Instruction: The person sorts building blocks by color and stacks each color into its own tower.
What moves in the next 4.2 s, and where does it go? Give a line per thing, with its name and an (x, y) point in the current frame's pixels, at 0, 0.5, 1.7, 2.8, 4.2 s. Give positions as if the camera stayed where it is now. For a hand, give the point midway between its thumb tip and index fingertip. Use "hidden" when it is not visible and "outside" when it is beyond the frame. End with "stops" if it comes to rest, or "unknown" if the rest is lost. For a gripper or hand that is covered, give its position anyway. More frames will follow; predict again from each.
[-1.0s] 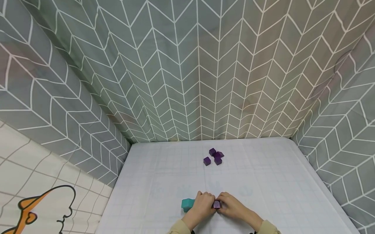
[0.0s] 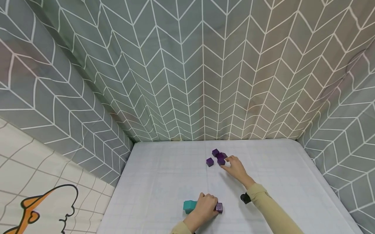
purple cube: (221, 161) (222, 162) (225, 161) (231, 206) (232, 207)
left hand: (216, 213) (216, 213) (216, 213) (221, 211) (224, 211)
right hand: (223, 165) (222, 166) (226, 165) (231, 210) (231, 174)

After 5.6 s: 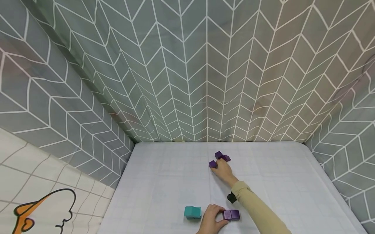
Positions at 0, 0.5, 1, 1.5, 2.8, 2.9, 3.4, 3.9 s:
purple cube: (213, 164) (215, 166) (225, 173) (230, 203) (229, 211) stops
right hand: (213, 170) (216, 169) (226, 176) (231, 207) (230, 216) (230, 212) (227, 169) (220, 159)

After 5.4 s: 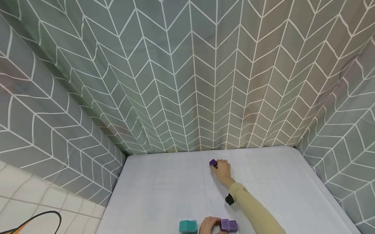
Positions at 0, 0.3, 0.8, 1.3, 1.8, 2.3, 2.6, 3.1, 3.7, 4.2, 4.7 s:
purple cube: (213, 163) (218, 162) (223, 173) (231, 202) (235, 220) (234, 223) stops
right hand: (214, 168) (218, 165) (224, 177) (232, 206) (235, 224) (234, 230) (234, 230) (234, 229) (229, 196) (223, 169) (221, 169)

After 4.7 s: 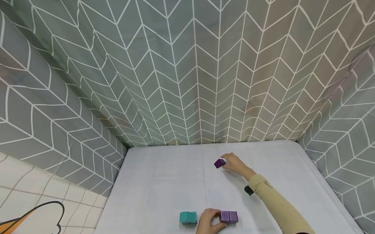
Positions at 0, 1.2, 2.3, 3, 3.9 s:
purple triangular block: (220, 163) (221, 166) (229, 176) (229, 211) (229, 218)
right hand: (222, 163) (222, 168) (230, 179) (231, 214) (230, 219)

